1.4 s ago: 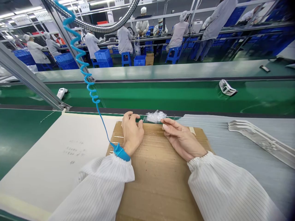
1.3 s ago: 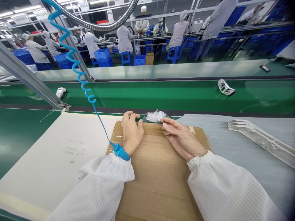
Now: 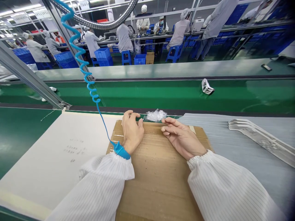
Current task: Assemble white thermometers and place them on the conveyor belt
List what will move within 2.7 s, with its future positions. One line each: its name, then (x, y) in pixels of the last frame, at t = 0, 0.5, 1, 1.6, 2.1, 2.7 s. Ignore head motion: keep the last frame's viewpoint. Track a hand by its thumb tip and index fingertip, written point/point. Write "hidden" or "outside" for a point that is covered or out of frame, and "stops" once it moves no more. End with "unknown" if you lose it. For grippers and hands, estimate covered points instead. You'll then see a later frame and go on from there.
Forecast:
white thermometer body with green circuit board: (207, 87) (207, 87) (207, 87) (207, 87) (207, 87) (162, 88)
left hand: (140, 120)/(140, 118) (135, 125)/(141, 117) (135, 123)/(142, 117) (138, 120)/(143, 118) (137, 120)/(143, 118) (141, 116)/(144, 112)

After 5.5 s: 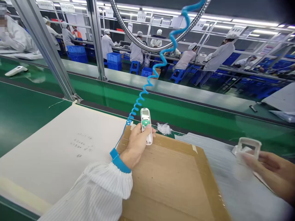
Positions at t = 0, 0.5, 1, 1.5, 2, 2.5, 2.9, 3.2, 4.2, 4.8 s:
white thermometer body with green circuit board: (146, 125) (158, 131) (166, 134) (181, 136) (190, 150) (186, 140) (189, 142) (192, 143) (135, 104) (122, 94)
white thermometer front cover: hidden (173, 138) (181, 141) (182, 140) (189, 154) (188, 143) (190, 143) (192, 145) (137, 103) (122, 94)
left hand: (152, 124)/(153, 129) (166, 139)/(159, 136) (169, 141)/(161, 139) (166, 143)/(168, 135) (181, 165)/(175, 147) (173, 143)/(167, 134) (179, 146)/(174, 139) (176, 149)/(172, 137) (130, 108)/(128, 101) (137, 119)/(135, 114)

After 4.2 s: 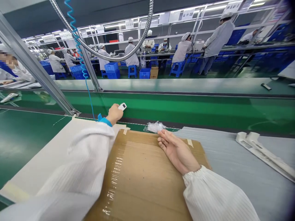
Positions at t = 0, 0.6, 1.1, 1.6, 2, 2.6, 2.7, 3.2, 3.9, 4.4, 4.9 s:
white thermometer body with green circuit board: (121, 108) (97, 103) stops
white thermometer front cover: (122, 107) (97, 103) stops
white thermometer front cover: (271, 153) (271, 153) (273, 154) (269, 157) (265, 160) stops
left hand: (122, 113)/(120, 106) (127, 122)/(127, 117) (132, 127)/(132, 123) (131, 127)/(132, 124) (131, 127)/(132, 124) (132, 129)/(133, 126) stops
right hand: (164, 130)/(163, 130) (170, 132)/(169, 130) (260, 147)/(274, 154) unknown

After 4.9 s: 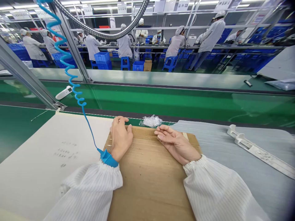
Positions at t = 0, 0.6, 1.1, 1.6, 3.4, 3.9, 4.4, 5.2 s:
white thermometer front cover: (259, 152) (259, 152) (259, 152) (259, 152) (249, 141) (249, 154) stops
white thermometer front cover: (258, 154) (258, 154) (258, 154) (258, 154) (248, 143) (248, 147) (248, 157) (248, 157)
left hand: (128, 126)/(128, 122) (127, 125)/(128, 121) (127, 125)/(128, 120) (130, 125)/(129, 119) (128, 123)/(127, 118) (128, 123)/(127, 118) (128, 125)/(128, 119) (138, 124)/(131, 110)
right hand: (158, 136)/(160, 128) (158, 134)/(160, 128) (159, 135)/(160, 129) (161, 130)/(160, 129) (246, 145)/(255, 150) (174, 127)/(174, 121) (163, 129)/(165, 121) (162, 131)/(165, 122)

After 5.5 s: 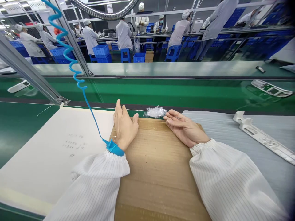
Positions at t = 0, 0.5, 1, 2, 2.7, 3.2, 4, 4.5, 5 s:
right hand: (167, 120)/(170, 111) (167, 120)/(170, 111) (167, 121)/(170, 111) (167, 120)/(170, 111) (168, 117)/(169, 112) (167, 120)/(170, 111) (167, 119)/(171, 111) (168, 114)/(171, 112) (168, 120)/(171, 112)

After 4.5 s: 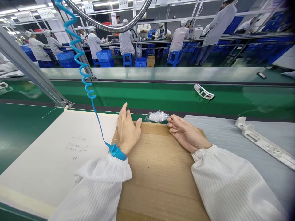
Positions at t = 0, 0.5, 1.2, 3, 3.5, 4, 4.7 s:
white thermometer front cover: (267, 142) (267, 142) (267, 142) (267, 142) (241, 132) (217, 122) (148, 130)
white thermometer body with green circuit board: (203, 92) (203, 92) (186, 92) (131, 113) (134, 116) (135, 117) (143, 120)
left hand: (139, 119)/(132, 109) (139, 119)/(132, 109) (139, 119)/(133, 110) (138, 116)/(141, 119) (148, 116)/(145, 116) (151, 120)/(148, 117) (156, 123)/(154, 124)
right hand: (170, 119)/(173, 117) (169, 125)/(173, 117) (187, 98)/(189, 95) (172, 118)/(172, 118) unknown

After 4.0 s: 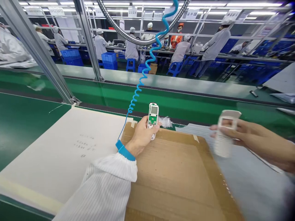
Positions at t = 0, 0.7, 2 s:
white thermometer front cover: (226, 133) (172, 133) (194, 142)
white thermometer body with green circuit board: (153, 120) (160, 124) (191, 139)
left hand: (161, 125)/(158, 121) (165, 128)/(162, 129) (185, 151)/(176, 139)
right hand: (217, 128)/(217, 127) (175, 127)/(168, 121) (193, 122)/(187, 129)

